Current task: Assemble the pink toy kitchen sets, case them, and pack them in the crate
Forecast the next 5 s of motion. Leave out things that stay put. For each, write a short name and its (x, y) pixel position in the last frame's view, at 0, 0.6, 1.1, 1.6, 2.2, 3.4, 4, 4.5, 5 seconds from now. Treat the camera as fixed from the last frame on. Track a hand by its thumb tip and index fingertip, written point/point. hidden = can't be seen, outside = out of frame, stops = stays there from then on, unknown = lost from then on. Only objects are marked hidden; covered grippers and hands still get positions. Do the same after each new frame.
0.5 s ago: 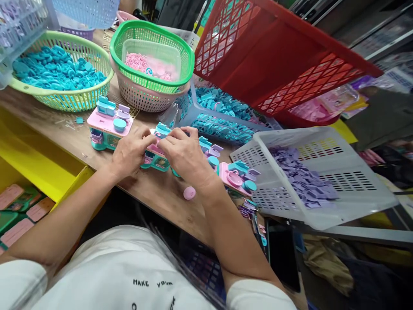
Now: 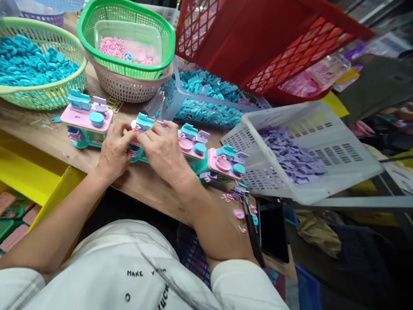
red plastic basket: (261, 43) (261, 43) (261, 43) (261, 43) (261, 43) (261, 43) (261, 43) (261, 43) outside
pink toy sink bowl: (180, 182) (186, 180) (184, 177) (185, 184) (186, 186) hidden hidden hidden (69, 74)
small pink toy faucet: hidden (206, 194) (205, 187) (191, 182) (188, 180) hidden hidden hidden hidden
left hand: (124, 143)/(134, 138) (179, 178)/(184, 170) (190, 172)/(186, 171) (194, 181)/(184, 176) (183, 180)/(181, 180) (48, 112)/(54, 118) (69, 114)/(67, 110) unknown
right hand: (135, 138)/(133, 142) (207, 190)/(202, 186) (206, 188)/(205, 190) (192, 181)/(190, 181) (191, 179)/(187, 181) (71, 131)/(77, 135) (64, 121)/(71, 125) (67, 119)/(60, 119) outside

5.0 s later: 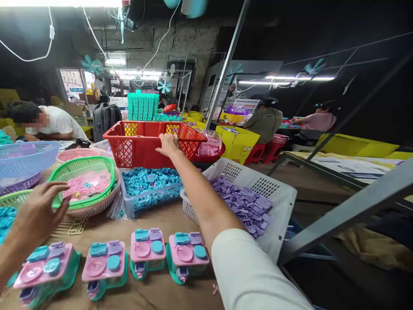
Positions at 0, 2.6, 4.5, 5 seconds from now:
red plastic basket: (154, 145) (157, 131) (162, 147) (167, 148)
left hand: (68, 199)/(75, 188) (148, 166)/(148, 161) (129, 137)/(127, 146) (132, 146)/(134, 148)
right hand: (156, 149)/(157, 138) (158, 155)/(164, 148) (175, 142)/(172, 147) (173, 146)/(170, 148)

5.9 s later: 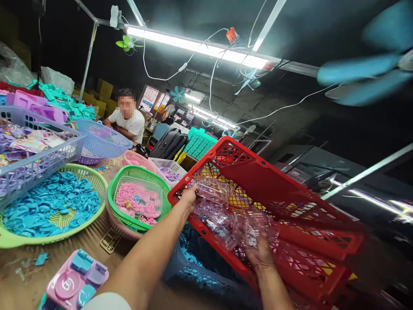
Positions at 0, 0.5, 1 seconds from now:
clear plastic cover: (252, 229) (250, 219) (247, 216)
right hand: (259, 223)/(247, 221) (267, 214)/(246, 203) (259, 205)/(237, 200)

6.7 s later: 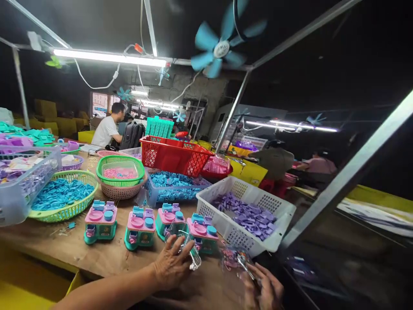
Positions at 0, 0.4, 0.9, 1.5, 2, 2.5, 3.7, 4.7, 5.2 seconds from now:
pink and teal toy kitchen: (203, 234) (203, 234) (203, 234) (203, 234) (203, 234) (204, 235) (199, 240) (213, 248) (214, 249)
clear plastic cover: (190, 251) (189, 248) (191, 246) (204, 270) (204, 267) (211, 276) (232, 259) (216, 237) (216, 235)
clear plastic cover: hidden (233, 266) (239, 278) stops
clear plastic cover: (177, 239) (177, 231) (177, 228) (167, 250) stops
left hand: (191, 272)/(192, 260) (180, 247)/(184, 243) (178, 247)/(178, 242) (165, 254)/(171, 256) (201, 224)/(198, 210) (205, 224)/(198, 221) (194, 231)/(193, 223) (222, 271)/(199, 227) (220, 270)/(197, 225)

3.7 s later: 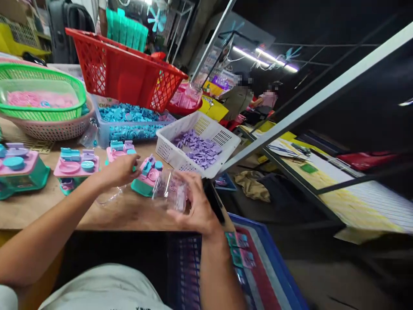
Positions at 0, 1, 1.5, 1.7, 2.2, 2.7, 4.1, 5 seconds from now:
pink and teal toy kitchen: (147, 177) (159, 180) stops
clear plastic cover: (170, 192) (158, 173) (159, 172) (159, 172) (157, 172) (155, 172) (152, 173) (149, 172)
left hand: (140, 171)/(142, 162) (162, 198)/(149, 165) (161, 197)/(147, 164) (161, 197)/(150, 166) (162, 198)/(152, 167) (160, 198)/(152, 167) (164, 198)/(149, 165) (164, 198)/(153, 167)
right hand: (165, 209)/(171, 172) (154, 189)/(148, 160) (150, 187)/(151, 160) (152, 190)/(150, 163) (154, 195)/(150, 165) (153, 193)/(150, 162) (154, 195)/(145, 165) (154, 194)/(140, 166)

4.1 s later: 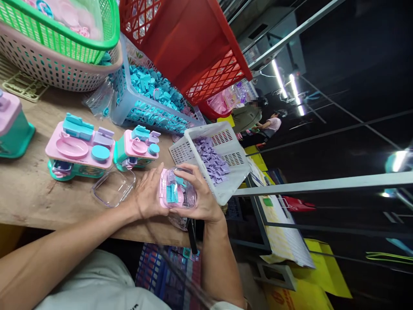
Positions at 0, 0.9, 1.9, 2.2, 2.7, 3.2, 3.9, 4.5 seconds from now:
pink and teal toy kitchen: (172, 189) (172, 191) (165, 171) (173, 160) (169, 159) stops
pink and teal toy kitchen: (137, 148) (137, 148) (137, 148) (137, 148) (145, 146) (138, 144) (149, 179) (149, 183)
clear plastic cover: (182, 190) (180, 188) (176, 170) (187, 158) stops
clear plastic cover: (179, 220) (179, 220) (179, 220) (179, 220) (205, 205) (185, 217) (182, 221) (177, 232)
left hand: (171, 210)/(164, 164) (173, 211)/(170, 170) (173, 192)/(164, 154) (175, 184)/(180, 154) (134, 166)/(150, 139) (152, 162)/(131, 109) (148, 200)/(146, 156) (147, 206)/(148, 153)
right hand: (168, 211)/(172, 173) (171, 212)/(164, 170) (181, 204)/(202, 174) (167, 210)/(171, 202) (196, 202)/(189, 198) (193, 221)/(179, 217) (163, 232)/(176, 198) (165, 238)/(175, 199)

